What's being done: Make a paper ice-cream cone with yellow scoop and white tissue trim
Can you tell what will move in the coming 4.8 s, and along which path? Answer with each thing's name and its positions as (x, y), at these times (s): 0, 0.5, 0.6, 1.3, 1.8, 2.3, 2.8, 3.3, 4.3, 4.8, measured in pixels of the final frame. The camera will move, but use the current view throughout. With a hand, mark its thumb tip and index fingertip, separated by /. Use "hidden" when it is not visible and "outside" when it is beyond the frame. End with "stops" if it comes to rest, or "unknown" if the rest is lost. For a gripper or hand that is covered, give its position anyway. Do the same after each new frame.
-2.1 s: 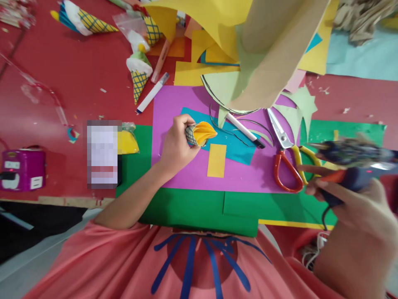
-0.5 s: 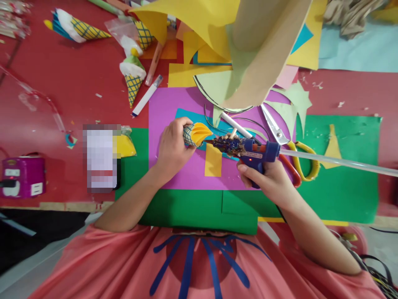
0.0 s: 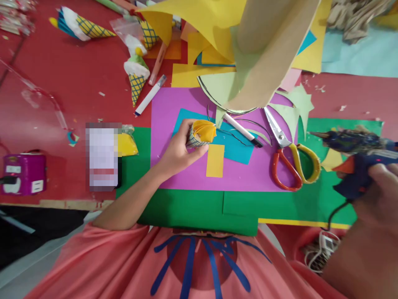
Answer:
blue-checked paper cone with yellow scoop: (201, 133) (207, 140) (207, 139) (207, 138) (207, 138) (206, 141) (206, 142) (205, 140) (207, 148) (207, 144)
blue hot glue gun: (296, 157) (354, 160) stops
left hand: (206, 146)/(203, 128) (205, 149)/(210, 134) (205, 148)/(209, 131) (205, 146)/(204, 129) (203, 145)/(203, 128) (207, 150)/(206, 132) (211, 153)/(209, 136) (212, 151)/(207, 131) (211, 161)/(214, 147) (207, 155)/(209, 138)

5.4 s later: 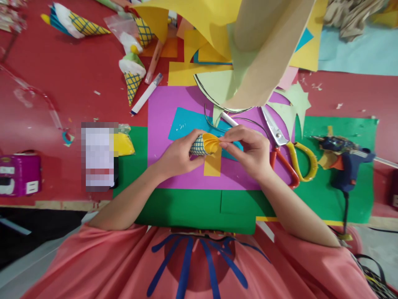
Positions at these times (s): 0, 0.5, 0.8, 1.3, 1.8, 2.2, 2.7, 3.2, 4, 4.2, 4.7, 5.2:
left hand: (203, 155)/(207, 139) (211, 155)/(211, 136) (208, 152)/(211, 141) (205, 153)/(205, 123) (212, 159)/(214, 132) (209, 154)/(204, 127) (209, 151)/(205, 135) (214, 157)/(211, 132) (209, 150)/(208, 126) (212, 151)/(208, 125) (215, 160)/(217, 131) (199, 140)/(214, 128)
right hand: (219, 144)/(220, 144) (224, 145)/(223, 145) (223, 145)/(221, 147) (223, 143)/(224, 146) (224, 145)/(220, 145) (222, 147)/(221, 142) (215, 148)/(212, 148) (220, 139)/(218, 137) (211, 149)/(209, 145) (215, 148)/(210, 142) (223, 140)/(222, 140) (222, 143)/(220, 136)

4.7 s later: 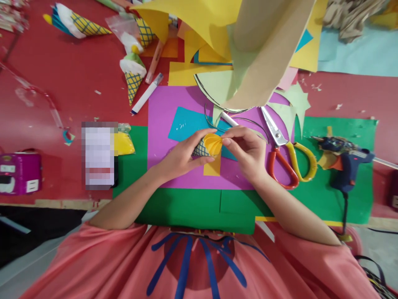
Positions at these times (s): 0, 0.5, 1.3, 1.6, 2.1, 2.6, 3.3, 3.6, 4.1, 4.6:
blue-checked paper cone with yellow scoop: (207, 145) (204, 138) (217, 144) (216, 146) (214, 146) (216, 142) (217, 142) (217, 143) (215, 146) (212, 145)
left hand: (214, 160)/(216, 131) (199, 140)/(214, 127) (205, 149)/(207, 148) (207, 153)/(208, 153) (206, 150)/(206, 153) (210, 153)/(211, 150) (200, 148)/(200, 142) (204, 152)/(208, 149) (204, 148)/(206, 145) (205, 147)/(205, 147)
right hand: (223, 139)/(222, 140) (222, 143)/(220, 135) (208, 158)/(209, 143) (206, 157)/(209, 145) (203, 160)/(209, 141) (209, 151)/(213, 137) (211, 155)/(214, 132) (210, 154)/(213, 131) (214, 154)/(212, 136) (210, 154)/(206, 133)

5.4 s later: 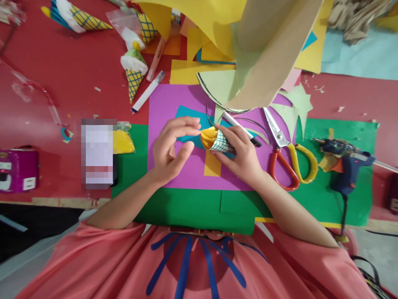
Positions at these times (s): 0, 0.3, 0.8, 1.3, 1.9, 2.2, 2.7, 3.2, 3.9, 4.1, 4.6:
blue-checked paper cone with yellow scoop: (216, 140) (217, 141) (215, 145) (213, 146) (213, 146) (214, 141) (214, 141) (196, 145) (189, 140) (199, 147) (206, 154)
right hand: (213, 151)/(211, 126) (211, 154)/(210, 126) (210, 157)/(206, 134) (212, 151)/(205, 135) (209, 157)/(209, 136) (211, 153)/(212, 130) (210, 152)/(210, 133) (205, 158)/(209, 145) (234, 128)/(237, 150) (223, 140)/(224, 145) (219, 141)/(220, 143)

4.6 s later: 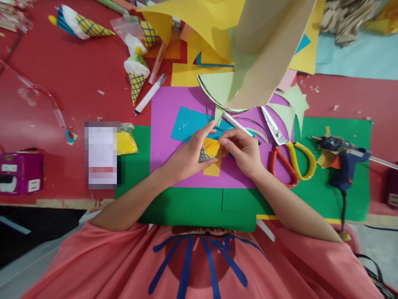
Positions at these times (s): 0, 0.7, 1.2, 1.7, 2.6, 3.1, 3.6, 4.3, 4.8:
blue-checked paper cone with yellow scoop: (208, 151) (207, 138) (216, 137) (192, 122) (184, 120) stops
small clear bag with yellow contents: (127, 140) (127, 140) (127, 140) (127, 140) (126, 142) (189, 154) (218, 143) (222, 139) (213, 142)
left hand: (218, 160)/(214, 121) (210, 150)/(209, 124) (209, 149)/(209, 123) (192, 131)/(195, 110) (134, 124)/(134, 123) (189, 144)/(191, 132) (216, 149)/(208, 133) (214, 148)/(210, 139) (218, 160)/(213, 134)
right hand: (220, 139)/(221, 142) (233, 131)/(226, 131) (223, 137)/(228, 127) (214, 147)/(208, 148) (218, 145)/(225, 156) (227, 142)/(223, 153) (211, 154)/(216, 155) (212, 153)/(214, 153) (226, 148)/(226, 150)

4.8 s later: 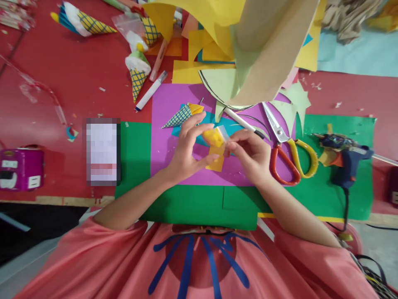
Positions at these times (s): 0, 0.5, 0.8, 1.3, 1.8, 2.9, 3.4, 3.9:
small clear bag with yellow contents: (215, 137) (208, 143) (211, 147) (213, 152) (213, 155) (207, 148) (210, 144) (213, 150)
left hand: (220, 156)/(215, 129) (207, 146)/(214, 130) (215, 153)/(208, 153) (212, 152)/(206, 162) (214, 149)/(204, 160) (212, 152)/(214, 143) (213, 152)/(214, 131) (209, 151)/(219, 136)
right hand: (228, 143)/(228, 145) (220, 144)/(221, 150) (218, 152)/(221, 158) (210, 160)/(214, 168) (215, 155)/(222, 163) (217, 149)/(214, 149) (218, 146)/(218, 145) (211, 154)/(219, 156)

